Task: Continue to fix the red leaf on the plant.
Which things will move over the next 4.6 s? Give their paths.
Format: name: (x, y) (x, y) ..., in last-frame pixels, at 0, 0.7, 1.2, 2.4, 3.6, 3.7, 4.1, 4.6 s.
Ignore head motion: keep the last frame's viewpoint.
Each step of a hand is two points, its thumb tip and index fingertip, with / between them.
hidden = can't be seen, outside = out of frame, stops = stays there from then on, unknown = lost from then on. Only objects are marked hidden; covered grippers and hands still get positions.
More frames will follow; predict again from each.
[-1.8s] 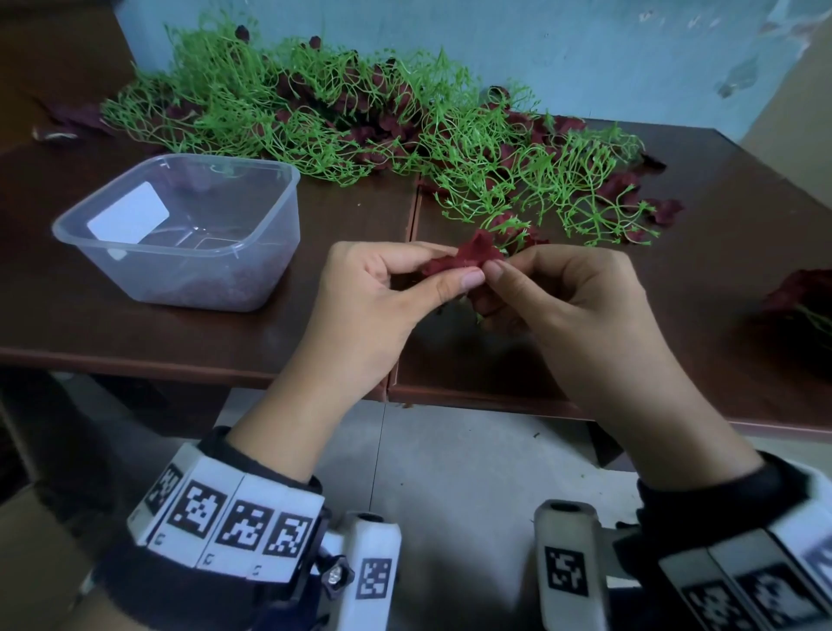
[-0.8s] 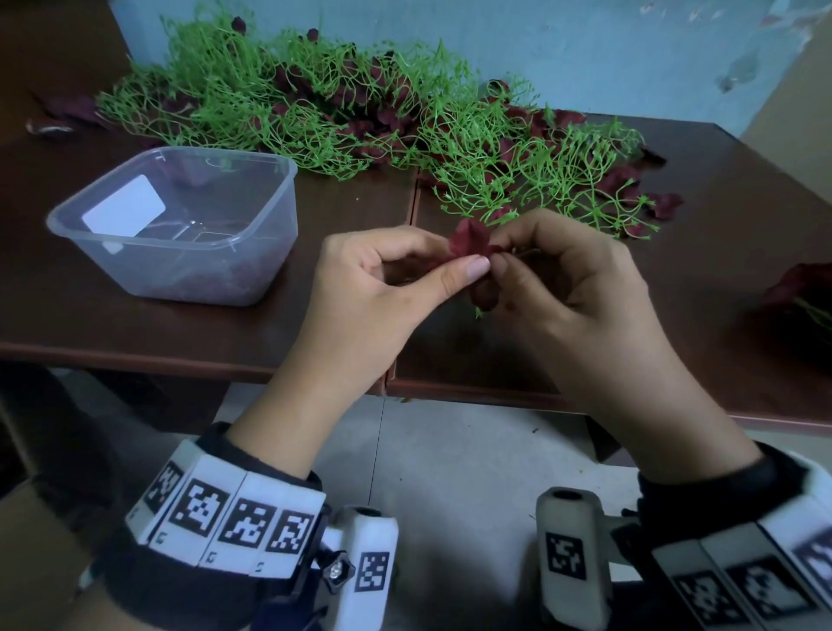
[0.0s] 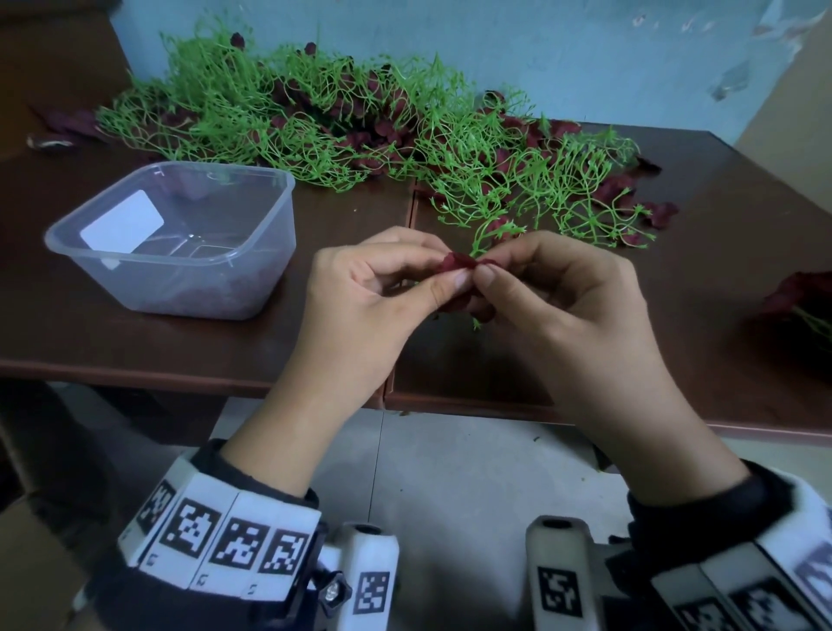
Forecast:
green plastic sprig with red petals: (491, 247) (491, 247) (491, 247) (497, 252) (499, 265) (502, 267) (502, 266) (512, 256)
dark red fabric petal: (460, 264) (477, 261) (497, 247) (560, 245) stops
left hand: (460, 280)/(461, 266) (469, 283)/(473, 274) (481, 266)/(494, 252) (463, 267)/(469, 253) (471, 278)/(498, 264) (491, 286)/(503, 266) (484, 264)/(488, 260) (494, 286)/(489, 238)
right hand: (484, 274)/(477, 283) (493, 271)/(484, 279) (506, 266)/(506, 275) (569, 251)/(558, 238) (566, 250)/(547, 244) (568, 248)/(551, 244) (568, 251)/(556, 245) (567, 253)/(561, 247)

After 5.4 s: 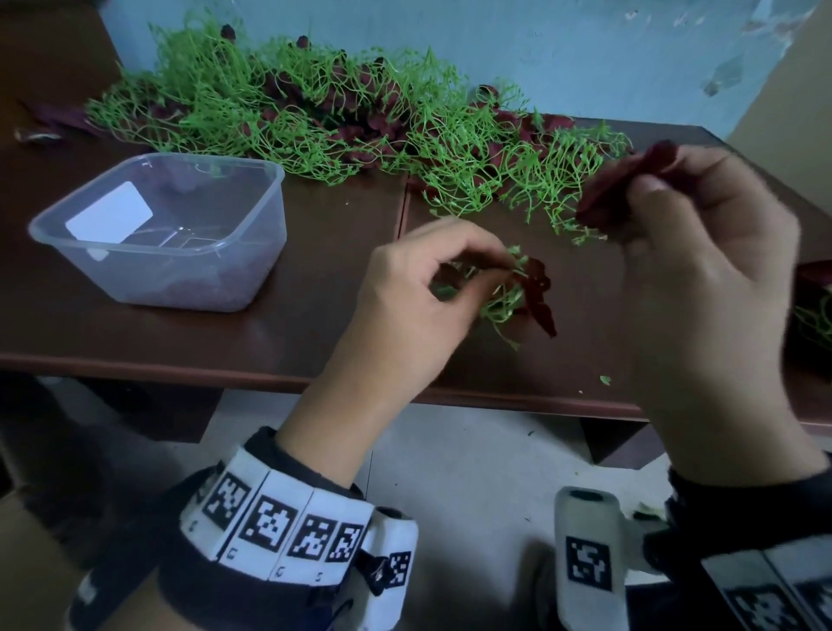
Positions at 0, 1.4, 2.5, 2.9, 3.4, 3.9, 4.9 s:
green plastic sprig with red petals: (503, 293) (483, 304) (478, 302) (460, 277) (452, 268) (456, 281) (466, 293)
dark red fabric petal: (630, 180) (526, 251) (524, 251) (522, 246) (518, 240) (509, 244) (511, 246)
left hand: (500, 277)/(507, 264) (498, 260)/(506, 252) (488, 255)/(493, 250) (487, 252)/(492, 247) (480, 249)/(484, 249) (477, 256)/(486, 249) (483, 254)/(496, 244)
right hand: (628, 194)/(611, 183) (525, 254)/(506, 275) (520, 250)/(506, 265) (521, 247)/(501, 264) (519, 243)/(480, 249) (509, 248)/(496, 270) (516, 249)/(502, 254)

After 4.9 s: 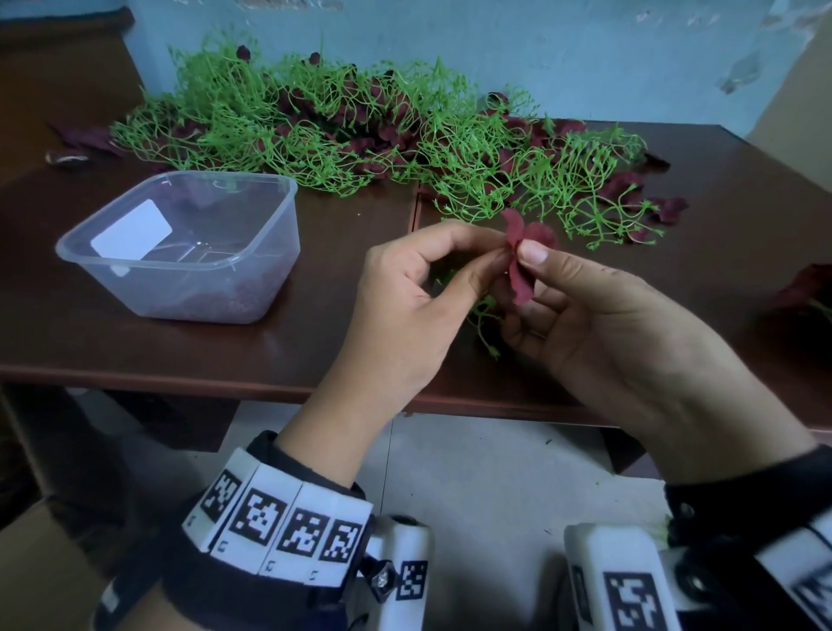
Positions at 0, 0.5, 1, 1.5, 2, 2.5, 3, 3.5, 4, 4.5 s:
green plastic sprig with red petals: (478, 302) (477, 275) (485, 260) (484, 257) (468, 257) (470, 259) (468, 247) (467, 236) (476, 245) (475, 241)
dark red fabric petal: (523, 254) (478, 213) (483, 215) (538, 263) (514, 265) (525, 268) (495, 288) (506, 291) (517, 295) (514, 296)
left hand: (495, 263)/(508, 252) (468, 227)/(473, 222) (474, 242)/(482, 231) (437, 284)/(434, 272) (445, 302)/(439, 298) (435, 283)/(435, 287) (439, 263)/(443, 264) (464, 283)/(467, 281) (458, 295)/(459, 297) (446, 292)/(439, 283)
right hand: (528, 257)/(514, 262) (534, 227)/(517, 265) (482, 283)/(509, 245) (502, 272)/(523, 275) (480, 269)/(500, 277) (487, 265)/(510, 277) (467, 289)/(485, 276) (487, 277)/(479, 275) (585, 244)/(576, 269) (662, 237)/(656, 264)

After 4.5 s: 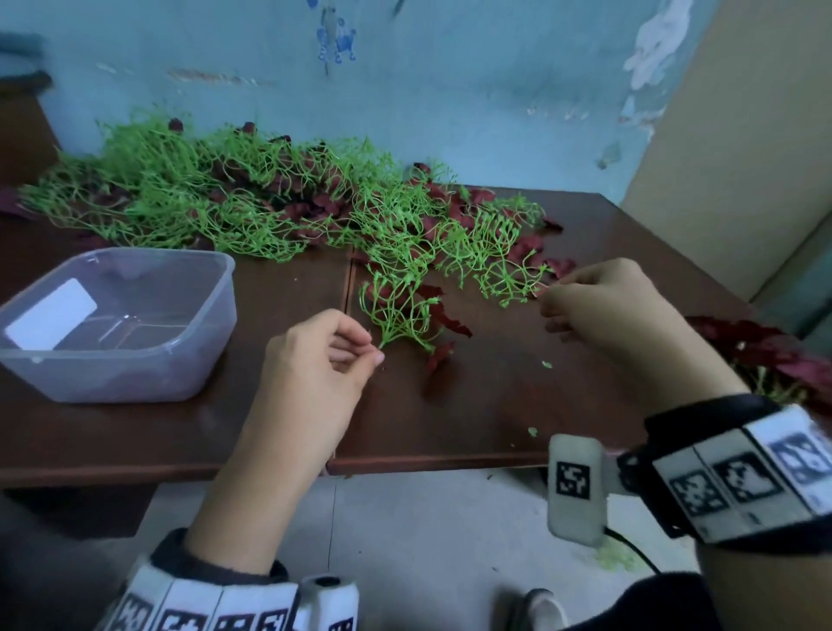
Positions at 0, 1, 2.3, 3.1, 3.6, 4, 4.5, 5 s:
green plastic sprig with red petals: (403, 312) (400, 300) (403, 307) (381, 298) stops
dark red fabric petal: hidden hidden (453, 310) (416, 330) (397, 319) (367, 312) (381, 320) (404, 326)
dark red fabric petal: hidden hidden hidden hidden hidden (414, 325) (467, 334) hidden
left hand: (380, 356)/(373, 351) (384, 364)/(390, 346) (370, 345)/(361, 346) (372, 347)/(363, 380) (395, 339)/(386, 354) (372, 320)/(337, 373) (373, 331)/(376, 340) (398, 336)/(390, 350)
right hand: (552, 303)/(549, 324) (530, 252)/(524, 240) (456, 300)/(459, 300) (420, 333)/(415, 342) (408, 334)/(399, 334) (417, 328)/(414, 333) (479, 326)/(486, 306) (428, 330)/(434, 314)

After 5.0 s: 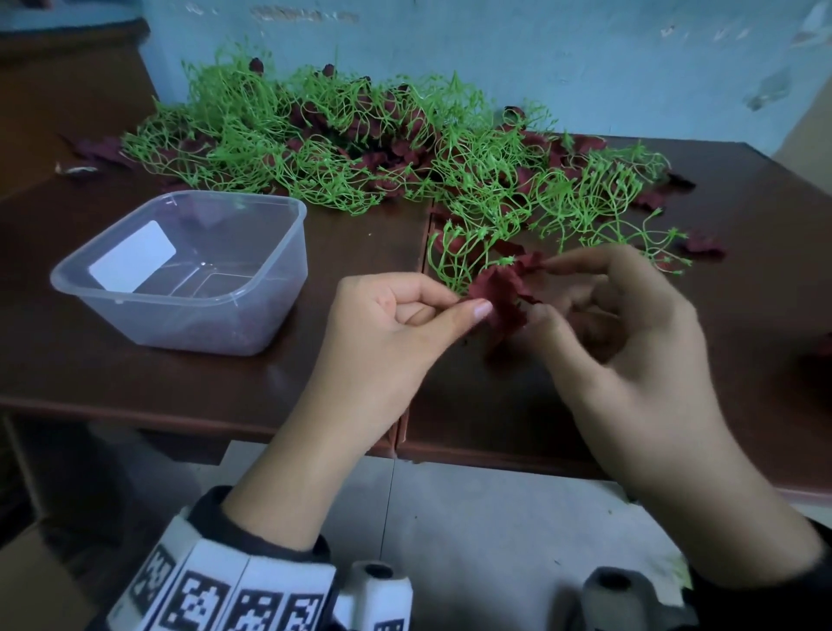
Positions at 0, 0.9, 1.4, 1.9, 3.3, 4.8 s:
dark red fabric petal: (499, 294) (524, 312) (535, 286) (518, 295) (511, 294) (504, 293)
left hand: (489, 306)/(477, 322) (437, 308)/(476, 273) (469, 292)/(474, 279) (498, 316)/(503, 294) (489, 307)/(495, 310) (491, 316)/(478, 302)
right hand: (532, 301)/(541, 280) (525, 297)/(514, 309) (532, 287)/(547, 291) (532, 287)/(512, 297) (532, 295)/(517, 273) (515, 306)/(521, 298)

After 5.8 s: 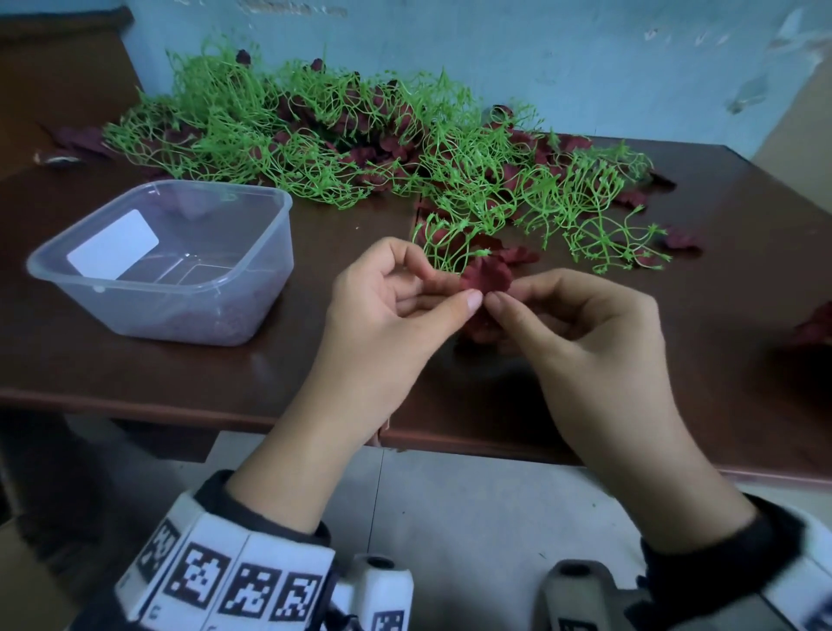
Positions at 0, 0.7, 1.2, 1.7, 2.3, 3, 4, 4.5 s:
green plastic sprig with red petals: (455, 247) (455, 247) (455, 247) (467, 268) (458, 272) (472, 288) (484, 249) (485, 248)
dark red fabric petal: (486, 277) (508, 295) (536, 276) (561, 281) (566, 283) (574, 268) (541, 274) (540, 273)
left hand: (474, 305)/(438, 284) (479, 304)/(473, 287) (423, 308)/(463, 290) (451, 295)/(473, 228) (458, 266)/(443, 238) (473, 270)/(479, 256) (498, 287)/(508, 275) (503, 288)/(514, 276)
right hand: (493, 302)/(495, 307) (509, 304)/(504, 315) (547, 284)/(526, 280) (549, 292)/(539, 288) (555, 287)/(540, 288) (558, 266)/(544, 279) (544, 283)/(528, 280) (542, 280)/(516, 277)

